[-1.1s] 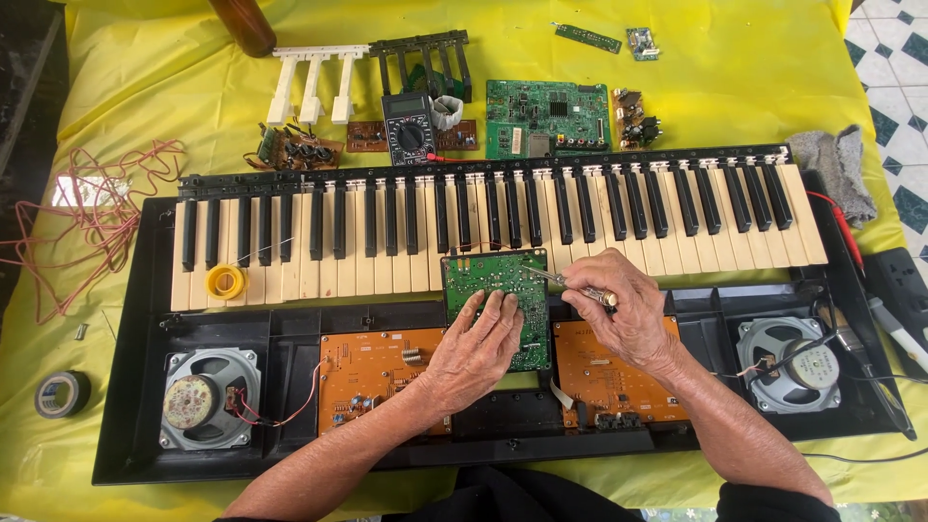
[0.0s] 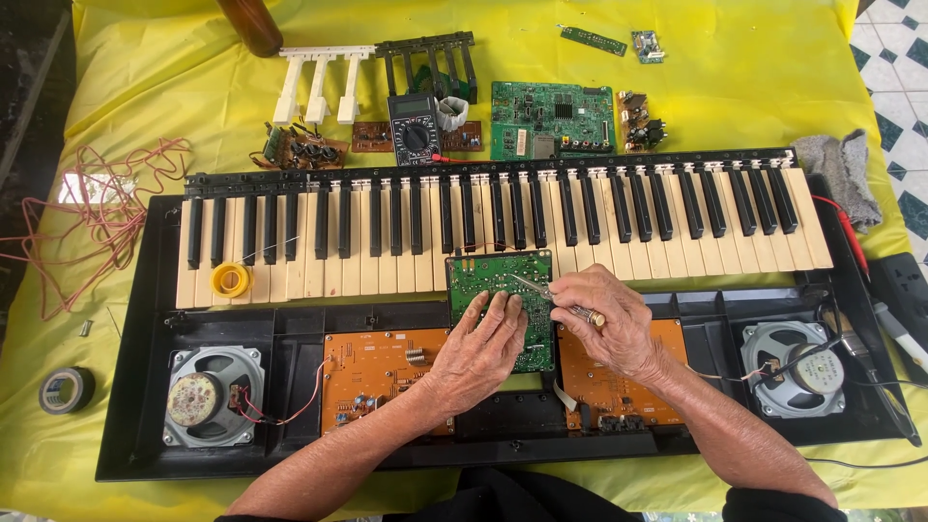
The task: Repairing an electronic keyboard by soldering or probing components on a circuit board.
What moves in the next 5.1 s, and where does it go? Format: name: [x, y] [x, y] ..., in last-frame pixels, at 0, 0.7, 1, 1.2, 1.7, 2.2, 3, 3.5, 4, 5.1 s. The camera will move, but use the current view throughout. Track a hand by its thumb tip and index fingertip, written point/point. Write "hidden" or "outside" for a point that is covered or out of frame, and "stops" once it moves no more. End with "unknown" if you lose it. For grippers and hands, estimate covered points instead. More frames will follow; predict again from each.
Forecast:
slim metal screwdriver with gold cap: [560, 299] [551, 302] [547, 305] [544, 307] [539, 309] [527, 301] [513, 304] [569, 292] [578, 298] [581, 288]
right hand: [548, 308]/[553, 297] [541, 311]/[543, 300] [538, 316]/[540, 304] [536, 317]/[535, 305] [535, 322]/[533, 312] [530, 316]/[525, 306] [521, 323]/[510, 311] [562, 304]/[566, 285] [567, 297]/[569, 287] [576, 282]/[577, 280]

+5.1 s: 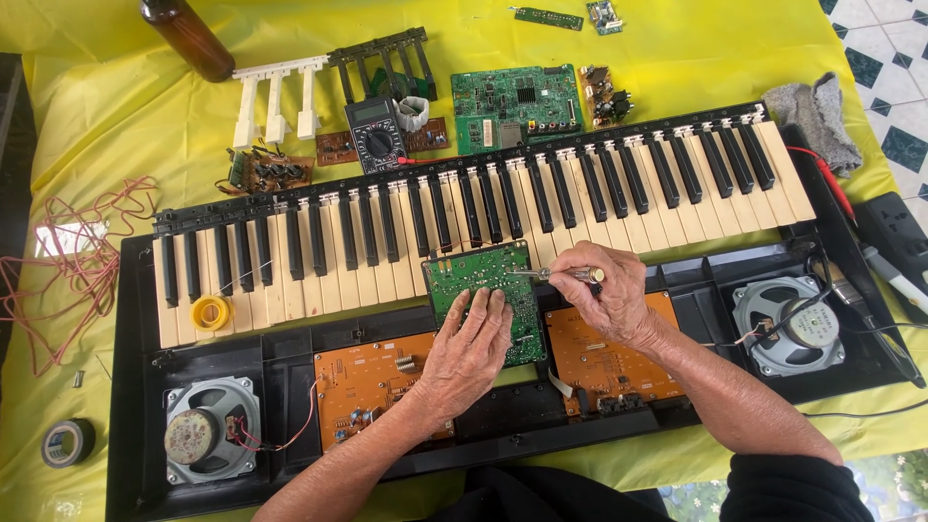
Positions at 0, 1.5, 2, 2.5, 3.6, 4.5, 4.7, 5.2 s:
slim metal screwdriver with gold cap: [560, 274] [634, 322] [659, 367] [594, 349] [532, 357] [535, 355] [547, 366] [598, 413]
left hand: [504, 339]/[505, 312] [505, 338]/[503, 311] [497, 332]/[491, 307] [447, 330]/[433, 293] [446, 333]/[439, 318] [447, 331]/[440, 315] [482, 347]/[477, 322] [559, 375]/[564, 369]
right hand: [554, 269]/[555, 267] [626, 320]/[625, 318] [679, 378]/[656, 363] [596, 358]/[595, 348] [532, 380]/[522, 370] [536, 374]/[530, 362] [538, 387]/[536, 371] [572, 437]/[573, 388]

